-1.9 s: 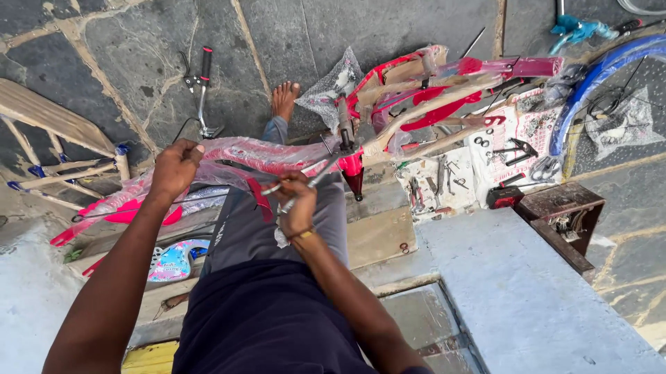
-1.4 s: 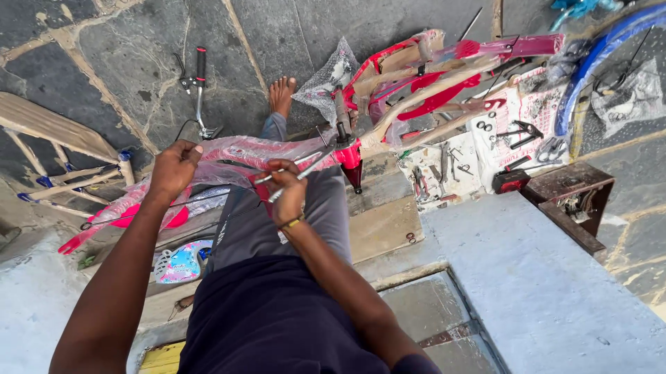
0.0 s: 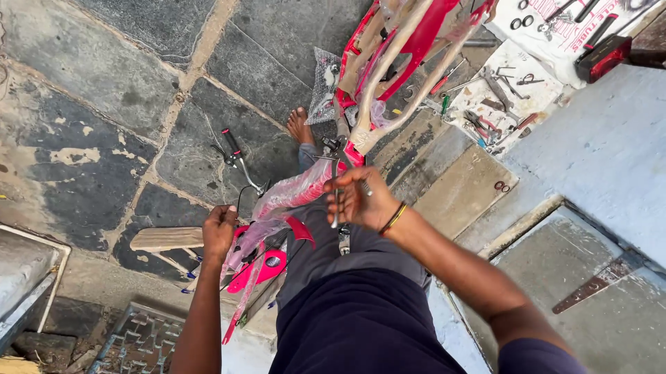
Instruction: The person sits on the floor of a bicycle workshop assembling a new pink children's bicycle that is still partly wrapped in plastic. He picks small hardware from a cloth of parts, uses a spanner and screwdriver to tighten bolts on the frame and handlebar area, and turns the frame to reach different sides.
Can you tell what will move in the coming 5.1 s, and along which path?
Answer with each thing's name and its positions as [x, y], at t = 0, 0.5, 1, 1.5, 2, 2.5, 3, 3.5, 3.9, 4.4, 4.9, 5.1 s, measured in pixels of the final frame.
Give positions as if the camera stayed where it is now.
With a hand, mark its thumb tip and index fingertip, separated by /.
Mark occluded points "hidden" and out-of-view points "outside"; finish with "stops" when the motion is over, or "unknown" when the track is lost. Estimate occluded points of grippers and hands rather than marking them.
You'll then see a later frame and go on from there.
silver slip-joint pliers: [341, 172] [340, 179] [342, 172] [346, 164] [340, 157] [323, 161] [326, 158] [324, 159] [323, 163] [328, 155] [339, 147] [336, 168]
left hand: [234, 207]/[234, 209] [243, 196]/[243, 198] [242, 194]/[242, 195] [241, 196]/[242, 198] [239, 193]/[239, 195] [240, 189]/[240, 190] [240, 188]/[241, 190] [242, 186]/[243, 189] [247, 187]/[247, 190] [247, 176]/[246, 177] [335, 117]/[328, 117] [333, 125]/[341, 114]
right hand: [341, 177]/[329, 186] [344, 186]/[327, 201] [345, 180]/[328, 200] [353, 173]/[329, 195] [340, 182]/[317, 193] [312, 194]/[293, 193] [312, 194]/[296, 191] [305, 200]/[291, 192] [299, 205]/[290, 195] [318, 197]/[303, 194] [357, 174]/[335, 185] [315, 209]/[307, 201]

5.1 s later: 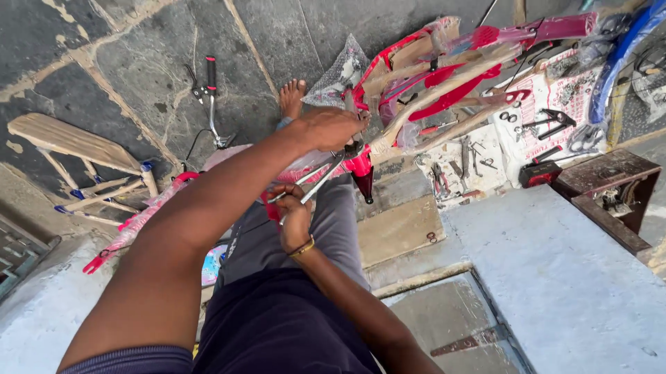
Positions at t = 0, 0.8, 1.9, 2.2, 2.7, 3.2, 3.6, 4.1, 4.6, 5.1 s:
silver slip-joint pliers: [324, 172] [325, 176] [339, 169] [316, 172] [307, 163] [311, 165] [334, 170] [346, 162] [336, 163] [314, 171]
left hand: [343, 132]/[355, 124] [283, 93]/[275, 102] [323, 148]/[321, 143] [248, 124]/[242, 120] [232, 154]/[227, 148] [245, 155]/[238, 149] [264, 134]/[260, 129] [304, 122]/[299, 117] [345, 120]/[330, 121] [345, 132]/[325, 132]
right hand: [284, 203]/[278, 190] [293, 204]/[278, 193] [337, 185]/[309, 197] [271, 198]/[265, 188] [266, 195]/[260, 183] [267, 193]/[266, 184] [327, 198]/[307, 189] [349, 191]/[326, 188] [350, 187]/[325, 185] [275, 198]/[267, 178]

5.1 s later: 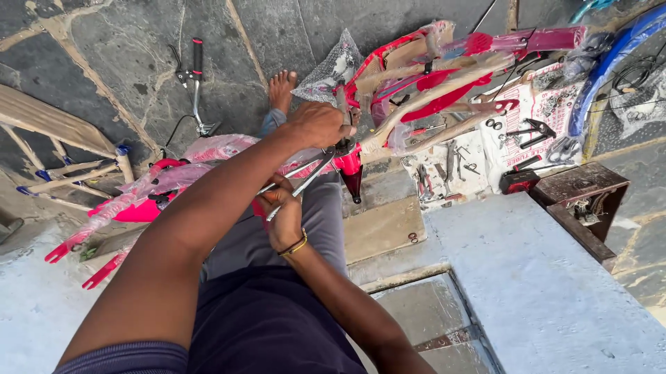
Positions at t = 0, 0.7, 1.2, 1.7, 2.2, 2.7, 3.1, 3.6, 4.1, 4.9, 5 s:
silver slip-joint pliers: [313, 169] [324, 166] [331, 164] [340, 163] [342, 161] [343, 158] [315, 158] [324, 159] [333, 159] stops
left hand: [347, 131]/[326, 129] [345, 135]/[336, 132] [346, 133]/[333, 130] [337, 133]/[340, 127] [343, 128]/[339, 126] [350, 127]/[330, 126] [348, 130]/[334, 125] [333, 129]/[326, 127] [342, 127]/[330, 127] [349, 128]/[333, 126] [351, 123]/[336, 124]
right hand: [269, 195]/[263, 173] [299, 201]/[281, 189] [314, 196]/[289, 193] [342, 192]/[316, 196] [343, 190]/[318, 195] [344, 188]/[318, 193] [272, 184]/[261, 172] [295, 189]/[276, 178] [325, 192]/[302, 194] stops

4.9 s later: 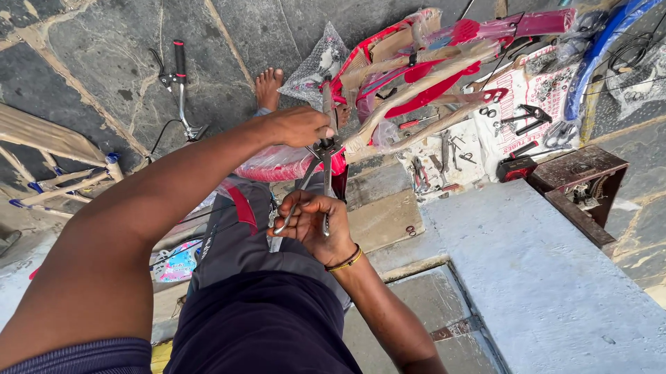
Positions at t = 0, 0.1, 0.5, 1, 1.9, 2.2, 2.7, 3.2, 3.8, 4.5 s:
silver slip-joint pliers: [319, 170] [319, 169] [312, 172] [315, 170] [309, 166] [317, 181] [368, 196] [381, 172] [407, 163] [407, 163]
black metal lock ring: [467, 156] [467, 156] [467, 156] [467, 156] [467, 156] [467, 156] [467, 156] [467, 156] [462, 156] [450, 174]
thin metal pin: hidden hidden hidden hidden hidden hidden [393, 202] [393, 176] [407, 185] hidden
left hand: [331, 134]/[316, 133] [333, 130]/[318, 131] [325, 132]/[313, 134] [332, 131]/[317, 132] [331, 128]/[317, 131] [329, 164]/[325, 155] [386, 215]/[382, 213] [392, 184]/[390, 180] [405, 190]/[407, 189] [436, 170]/[434, 173]
right hand: [309, 204]/[289, 207] [309, 204]/[289, 206] [285, 204]/[273, 202] [291, 200]/[267, 200] [278, 200]/[270, 196] [313, 238]/[290, 205] [403, 228]/[390, 224] [400, 186]/[400, 189] [460, 159]/[465, 158] [455, 173]/[453, 174]

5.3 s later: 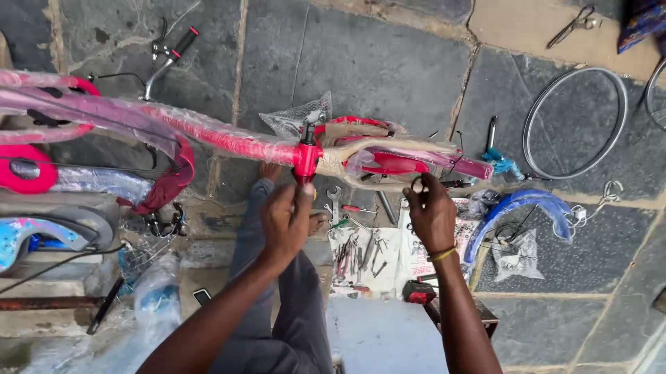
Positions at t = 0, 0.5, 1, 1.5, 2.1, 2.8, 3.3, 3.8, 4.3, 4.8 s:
black metal lock ring: [418, 186] [293, 125] [292, 118] [299, 124] [299, 123] [300, 123] [299, 123] [303, 126] stops
left hand: [310, 187]/[301, 204] [271, 98]/[264, 108] [275, 96]/[266, 94] [276, 93]/[266, 95] [277, 93]/[268, 97] [278, 90]/[269, 95] [278, 91]/[269, 96] [279, 92]/[269, 95] [276, 85]/[266, 95] [272, 80]/[264, 93]
right hand: [406, 191]/[421, 174] [312, 145]/[299, 133] [307, 142]/[298, 131] [290, 122]/[326, 134] [294, 137]/[334, 136] [306, 135]/[300, 124] [305, 137]/[300, 126] [295, 131]/[325, 134] [284, 102]/[308, 127] [291, 95]/[313, 103]

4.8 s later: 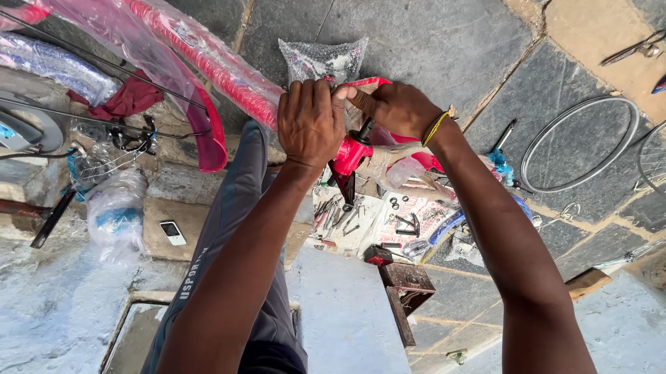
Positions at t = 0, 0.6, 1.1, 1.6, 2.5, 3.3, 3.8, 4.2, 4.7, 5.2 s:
silver slip-joint pliers: hidden hidden hidden hidden [345, 220] [343, 221] [388, 289] [427, 295] [389, 203] [392, 139]
black metal lock ring: [358, 138] [355, 135] [351, 134] [354, 134] hidden hidden hidden hidden [364, 118] [364, 118]
left hand: [345, 93]/[328, 101] [344, 87]/[325, 94] [343, 85]/[326, 94] [346, 87]/[328, 101] [331, 207]/[322, 208] [338, 231]/[332, 207] [352, 271]/[364, 265] [412, 283]/[398, 280] [360, 170]/[351, 185] [355, 134]/[343, 145]
right hand: [351, 102]/[366, 108] [347, 147]/[346, 128] [349, 149]/[344, 132] [353, 136]/[347, 129] [323, 216]/[319, 216] [338, 212]/[343, 213] [382, 294]/[375, 281] [387, 296]/[375, 294] [316, 244]/[304, 207] [370, 185]/[359, 156]

